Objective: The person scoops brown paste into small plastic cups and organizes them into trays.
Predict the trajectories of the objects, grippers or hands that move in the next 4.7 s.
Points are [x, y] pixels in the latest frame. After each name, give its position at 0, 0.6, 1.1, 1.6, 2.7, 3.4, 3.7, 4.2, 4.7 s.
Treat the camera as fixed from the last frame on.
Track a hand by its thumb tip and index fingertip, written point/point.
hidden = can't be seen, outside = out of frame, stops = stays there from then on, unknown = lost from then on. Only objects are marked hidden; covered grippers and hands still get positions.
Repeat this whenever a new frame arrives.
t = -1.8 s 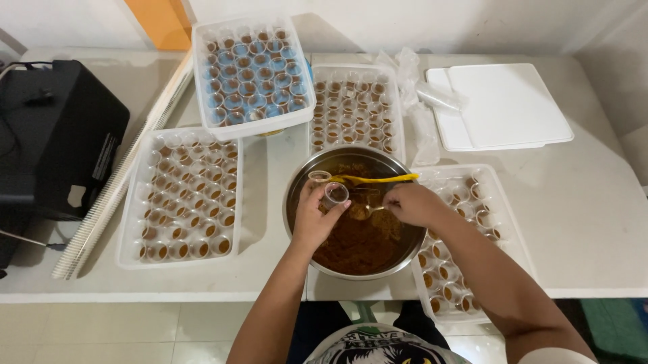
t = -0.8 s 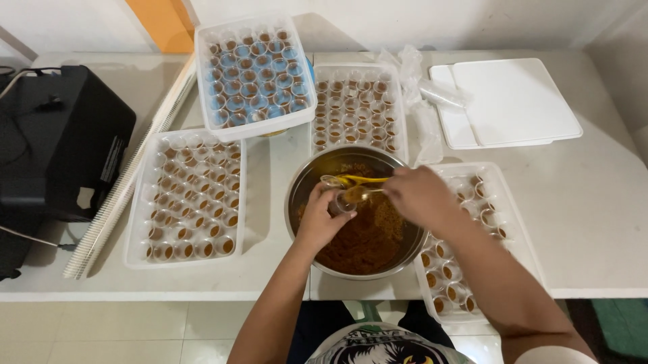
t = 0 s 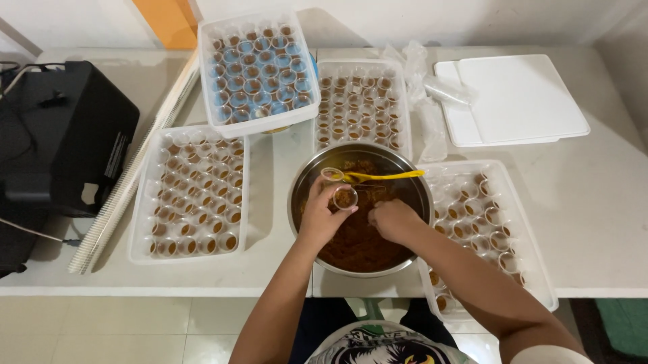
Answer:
metal spoon: [380, 189] [387, 199] [365, 191] [371, 197] [365, 200] [367, 200] [366, 200] hidden hidden
small clear plastic cup: [344, 199] [343, 199] [352, 202] [350, 200] [351, 202] [349, 204] [350, 204] [357, 211] [349, 196]
paste-smeared clear plastic cup: [331, 176] [330, 176] [338, 183] [339, 179] [341, 180] [342, 179] [342, 179] [356, 188] [372, 190]
left hand: [356, 209]/[347, 186] [354, 209]/[345, 188] [359, 218]/[348, 195] [360, 213]/[351, 191] [358, 216]/[353, 192] [349, 214]/[348, 194] [348, 213]/[348, 192] [366, 228]/[368, 207] [356, 209]/[354, 189]
right hand: [380, 222]/[377, 224] [405, 201]/[400, 196] [385, 203]/[381, 199] [393, 211]/[381, 197] [387, 208]/[376, 198] [394, 208]/[379, 199] [397, 208]/[378, 197] [392, 197]/[382, 175] [382, 207]/[375, 197]

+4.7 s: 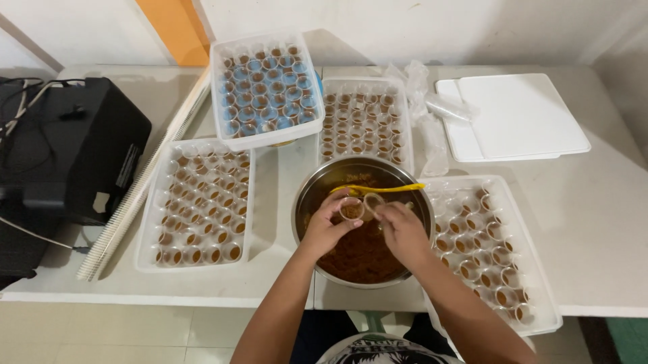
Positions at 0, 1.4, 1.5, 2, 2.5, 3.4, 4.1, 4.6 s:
small clear plastic cup: [351, 210] [359, 219] [361, 220] [362, 224] [354, 221] [365, 232] [434, 196] [474, 191]
paste-smeared clear plastic cup: [374, 204] [360, 211] [361, 212] [362, 217] [355, 216] hidden [351, 202] [344, 202]
left hand: [359, 223]/[356, 204] [362, 234]/[354, 202] [363, 235]/[356, 204] [365, 238]/[359, 207] [361, 231]/[357, 212] [371, 252]/[369, 232] [360, 227]/[354, 208] [355, 224]/[351, 208]
right hand: [384, 221]/[377, 212] [364, 234]/[368, 204] [365, 237]/[366, 208] [366, 242]/[367, 213] [368, 234]/[360, 227] [378, 209]/[372, 204] [414, 201]/[429, 182] [462, 194]/[483, 182]

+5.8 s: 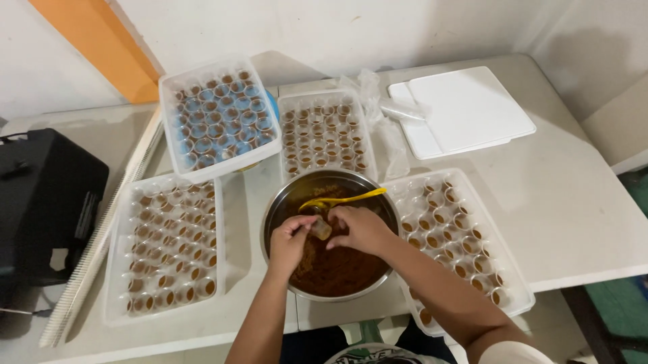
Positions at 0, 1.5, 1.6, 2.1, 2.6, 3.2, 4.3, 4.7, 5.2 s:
metal spoon: [370, 215] [370, 215] [370, 215] [370, 215] [370, 215] [355, 229] [351, 226] [350, 225] [360, 206]
paste-smeared clear plastic cup: [321, 230] [313, 219] [311, 225] [304, 224] [302, 222] [327, 227] [317, 222] [315, 219] [322, 225]
small clear plastic cup: hidden hidden hidden hidden hidden [310, 211] [298, 210] [294, 210] [303, 211]
left hand: [308, 224]/[314, 218] [319, 227]/[313, 219] [319, 231]/[310, 219] [313, 229]/[301, 216] [312, 228]/[300, 213] [333, 240]/[329, 222] [326, 232]/[317, 219] [323, 229]/[313, 216] [329, 236]/[319, 220]
right hand: [328, 247]/[333, 222] [329, 230]/[319, 218] [339, 220]/[330, 210] [411, 198]/[415, 194] [417, 187]/[420, 190] [363, 217]/[362, 214] [354, 240]/[354, 241] [369, 221]/[367, 219] [382, 202]/[377, 201]

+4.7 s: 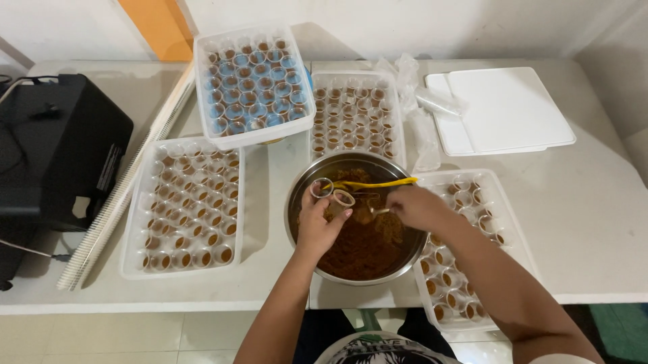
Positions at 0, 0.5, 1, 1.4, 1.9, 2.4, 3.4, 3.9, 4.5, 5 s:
metal spoon: [375, 211] [389, 194] [386, 195] [384, 197] stops
paste-smeared clear plastic cup: [341, 200] [348, 207] [360, 217] [360, 218] [371, 183] [363, 213] [359, 214] [354, 209] [356, 207] [340, 217]
small clear plastic cup: [322, 189] [331, 191] [346, 197] [346, 198] [357, 206] [363, 223] [358, 224] [352, 215] [361, 231] [374, 212]
left hand: [349, 212]/[339, 197] [354, 220]/[346, 202] [365, 234]/[360, 208] [364, 233]/[357, 211] [366, 239]/[368, 223] [364, 238]/[361, 221] [361, 232]/[361, 204] [360, 225]/[357, 201] [365, 248]/[369, 222] [355, 228]/[351, 213]
right hand: [394, 211]/[391, 208] [413, 192]/[407, 191] [379, 200]/[371, 190] [380, 221]/[371, 198] [388, 194]/[377, 188] [366, 235]/[371, 212] [363, 236]/[363, 210] [365, 225]/[362, 219] [371, 221]/[363, 215] [396, 221]/[386, 214]

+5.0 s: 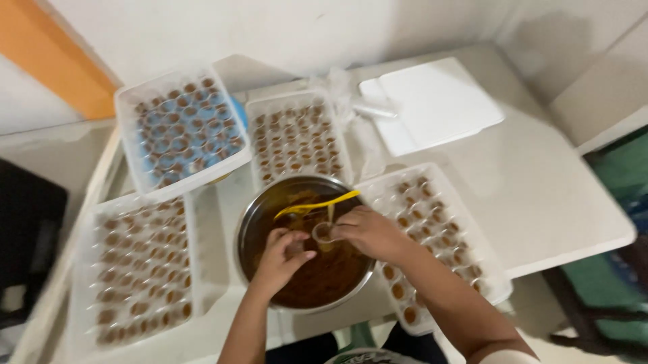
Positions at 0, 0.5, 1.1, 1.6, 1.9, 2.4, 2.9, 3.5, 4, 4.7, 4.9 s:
metal spoon: [331, 213] [331, 213] [331, 213] [331, 213] [331, 213] [331, 213] [331, 236] [332, 232] [332, 228] [316, 212] [320, 214]
paste-smeared clear plastic cup: [295, 246] [283, 232] [280, 231] [279, 230] [276, 229] [289, 228] [265, 227] [258, 225] [259, 227] [270, 226] [275, 226]
small clear plastic cup: [324, 235] [391, 190] [387, 194] stops
small clear plastic cup: hidden hidden hidden hidden hidden [304, 237] [285, 230] [278, 228] [281, 229] [289, 234] [295, 239]
left hand: [311, 254]/[305, 238] [292, 239]/[290, 227] [290, 239]/[289, 229] [288, 239]/[290, 229] [286, 239]/[289, 229] [316, 250]/[303, 228] [299, 236]/[284, 223] [293, 234]/[277, 220] [293, 235]/[276, 222] [299, 243]/[286, 226] [306, 248]/[294, 229]
right hand: [346, 239]/[335, 235] [403, 192]/[391, 189] [405, 195]/[396, 185] [392, 212]/[396, 211] [394, 211]/[397, 209] [321, 242]/[313, 237] [339, 219]/[339, 215] [330, 236]/[332, 235] [341, 224]/[344, 221] [331, 213]/[331, 207] [341, 223]/[344, 217]

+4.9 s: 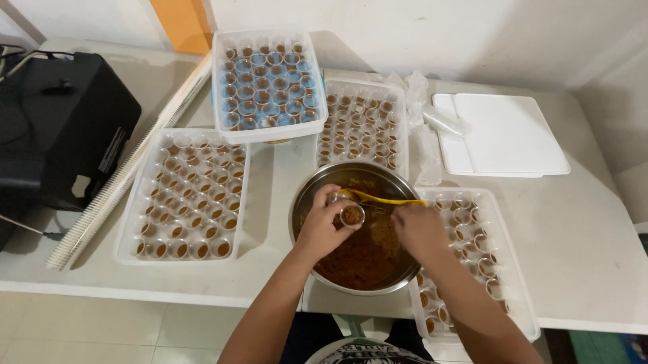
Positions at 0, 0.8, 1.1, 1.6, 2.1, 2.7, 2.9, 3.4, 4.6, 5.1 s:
metal spoon: [377, 202] [384, 214] stops
paste-smeared clear plastic cup: [336, 198] [374, 201] [358, 221] [360, 221] [360, 221] [360, 224] [360, 225] [356, 222] hidden hidden
small clear plastic cup: [351, 216] [357, 226] [356, 227] [358, 231] [359, 231] [359, 232] [357, 233] [353, 227] [458, 210] [450, 227]
left hand: [359, 227]/[353, 206] [363, 243]/[363, 221] [360, 242]/[360, 221] [362, 248]/[357, 202] [364, 242]/[366, 213] [364, 245]/[364, 215] [361, 246]/[363, 216] [357, 241]/[358, 208] [350, 226]/[350, 211] [347, 225]/[346, 212]
right hand: [396, 216]/[399, 212] [388, 215]/[383, 205] [380, 231]/[368, 223] [361, 247]/[365, 216] [365, 246]/[368, 214] [364, 248]/[365, 218] [363, 248]/[365, 218] [368, 241]/[361, 233] [469, 223]/[465, 214] [451, 235]/[448, 227]

